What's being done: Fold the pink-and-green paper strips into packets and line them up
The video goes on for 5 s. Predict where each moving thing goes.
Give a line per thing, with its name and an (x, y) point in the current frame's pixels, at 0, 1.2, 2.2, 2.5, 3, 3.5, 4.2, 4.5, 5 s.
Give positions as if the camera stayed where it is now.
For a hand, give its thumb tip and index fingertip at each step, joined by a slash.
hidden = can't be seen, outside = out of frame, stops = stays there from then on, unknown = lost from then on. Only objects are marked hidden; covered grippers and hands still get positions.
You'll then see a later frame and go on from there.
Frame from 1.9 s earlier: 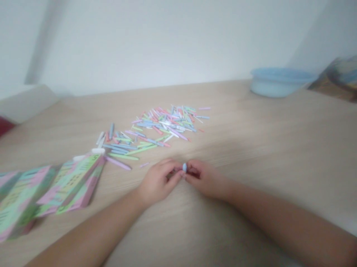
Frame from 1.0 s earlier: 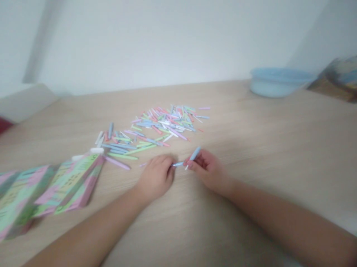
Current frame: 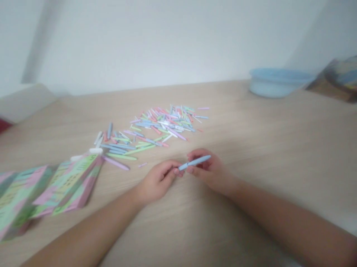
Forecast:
blue pen: (195, 162) (186, 162) (188, 164) (184, 165) (183, 166) (178, 175) (122, 172) (127, 166) (123, 169)
green pen: (139, 149) (139, 149) (139, 149) (139, 149) (139, 149) (139, 149) (139, 149) (139, 149) (147, 149)
left hand: (179, 170)/(182, 173) (173, 166)/(177, 165) (174, 166)/(177, 166) (175, 168)/(178, 168) (173, 168)/(176, 164) (171, 174)/(173, 171) (108, 171)/(120, 166) (121, 162)/(127, 154) (141, 151)/(144, 149)
right hand: (187, 170)/(189, 158) (196, 167)/(195, 161) (194, 167)/(190, 164) (194, 165)/(184, 157) (190, 160)/(184, 153) (186, 179)/(181, 158) (187, 177)/(181, 160) stops

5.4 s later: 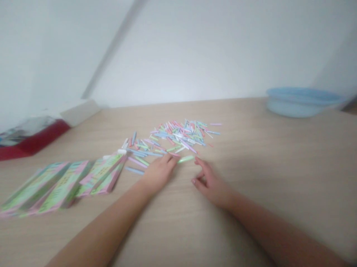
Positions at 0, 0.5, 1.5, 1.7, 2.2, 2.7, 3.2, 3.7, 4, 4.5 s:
green pen: (185, 159) (187, 174) (200, 165) (199, 165) (196, 171) (196, 170) (197, 168) (197, 168) (193, 171) (193, 168)
left hand: (172, 166)/(179, 160) (187, 177)/(187, 171) (169, 156)/(189, 154) (182, 182)/(191, 157) (180, 168)/(186, 159) (177, 162)/(183, 160) (173, 159)/(180, 157) (178, 160)/(179, 162) (179, 162)/(179, 169) (183, 169)/(183, 168)
right hand: (196, 179)/(195, 159) (194, 181)/(193, 180) (198, 174)/(197, 172) (197, 174)/(196, 173) (197, 177)/(194, 174) (197, 175)/(195, 174) (198, 173)/(197, 173) (197, 173)/(197, 174) (194, 178)/(193, 179) (195, 176)/(194, 178)

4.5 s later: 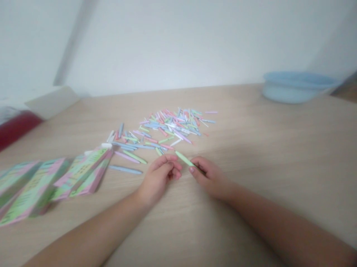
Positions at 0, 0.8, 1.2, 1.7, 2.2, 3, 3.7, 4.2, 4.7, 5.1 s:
green pen: (187, 161) (177, 169) (177, 172) (177, 174) hidden hidden (135, 150) stops
left hand: (177, 162)/(177, 160) (170, 152)/(172, 153) (173, 153)/(173, 156) (172, 153)/(173, 154) (168, 155)/(164, 158) (156, 158)/(155, 156) (162, 159)/(165, 157) (208, 212)/(211, 208) (206, 214)/(210, 210) (206, 209)/(210, 208)
right hand: (190, 168)/(189, 171) (186, 192)/(175, 170) (185, 191)/(174, 173) (187, 196)/(176, 174) (187, 192)/(175, 174) (187, 192)/(175, 178) (187, 192)/(177, 179) (182, 165)/(179, 163) (160, 157)/(160, 155) (160, 157)/(162, 162)

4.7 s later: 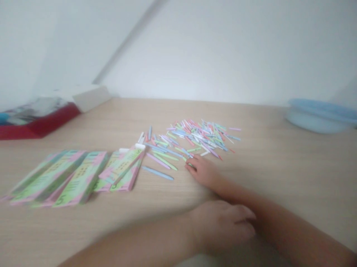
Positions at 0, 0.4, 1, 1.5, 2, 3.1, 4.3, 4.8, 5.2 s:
small purple pen tip: hidden hidden (214, 176) (214, 176) (214, 177) (216, 181) (211, 181) (210, 181) (208, 182)
left hand: (246, 236)/(247, 232) (244, 231)/(247, 230) (215, 179)/(219, 176) (214, 175)/(212, 178) (212, 176)/(211, 181) (218, 182)/(214, 178) (210, 182)/(213, 183) stops
right hand: (188, 165)/(186, 163) (188, 166)/(189, 171) (212, 178)/(209, 177) (218, 177)/(216, 177) (217, 177)/(215, 178) (216, 181)/(215, 179) (217, 181)/(214, 175) stops

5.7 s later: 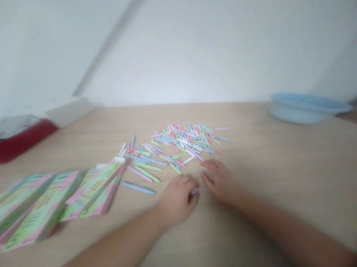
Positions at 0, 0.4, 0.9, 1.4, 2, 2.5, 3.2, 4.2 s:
left hand: (198, 194)/(199, 190) (198, 195)/(200, 190) (201, 199)/(200, 195) (204, 200)/(200, 195) (205, 198)/(200, 195) (205, 199)/(200, 195) (203, 198)/(200, 193) (195, 191)/(194, 193)
right hand: (204, 173)/(200, 166) (195, 155)/(196, 157) (165, 141)/(165, 143) (175, 138)/(172, 136) (166, 131)/(168, 130) (165, 134)/(166, 130) (150, 149)/(154, 148) (211, 190)/(216, 194)

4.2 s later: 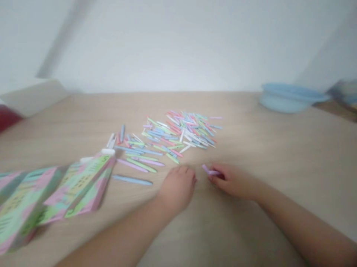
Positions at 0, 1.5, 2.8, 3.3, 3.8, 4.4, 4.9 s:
small purple pen tip: hidden hidden (198, 181) (195, 178) (191, 173) (197, 174) hidden
purple pen barrel: (213, 173) (210, 168) (210, 168) (210, 168) (207, 168) (204, 172) (203, 180)
purple pen cap: (206, 169) (220, 153) (203, 186) (219, 171) (212, 182) (212, 179) hidden
left hand: (193, 178)/(192, 180) (198, 177)/(196, 182) (203, 175)/(203, 178) (199, 172)/(195, 174) (196, 168)/(192, 168) (201, 174)/(196, 177) (204, 179)/(196, 181)
right hand: (209, 176)/(214, 180) (212, 155)/(207, 158) (199, 187)/(193, 174) (214, 174)/(215, 173) (209, 174)/(210, 173) (209, 173)/(203, 171) (211, 180)/(205, 179)

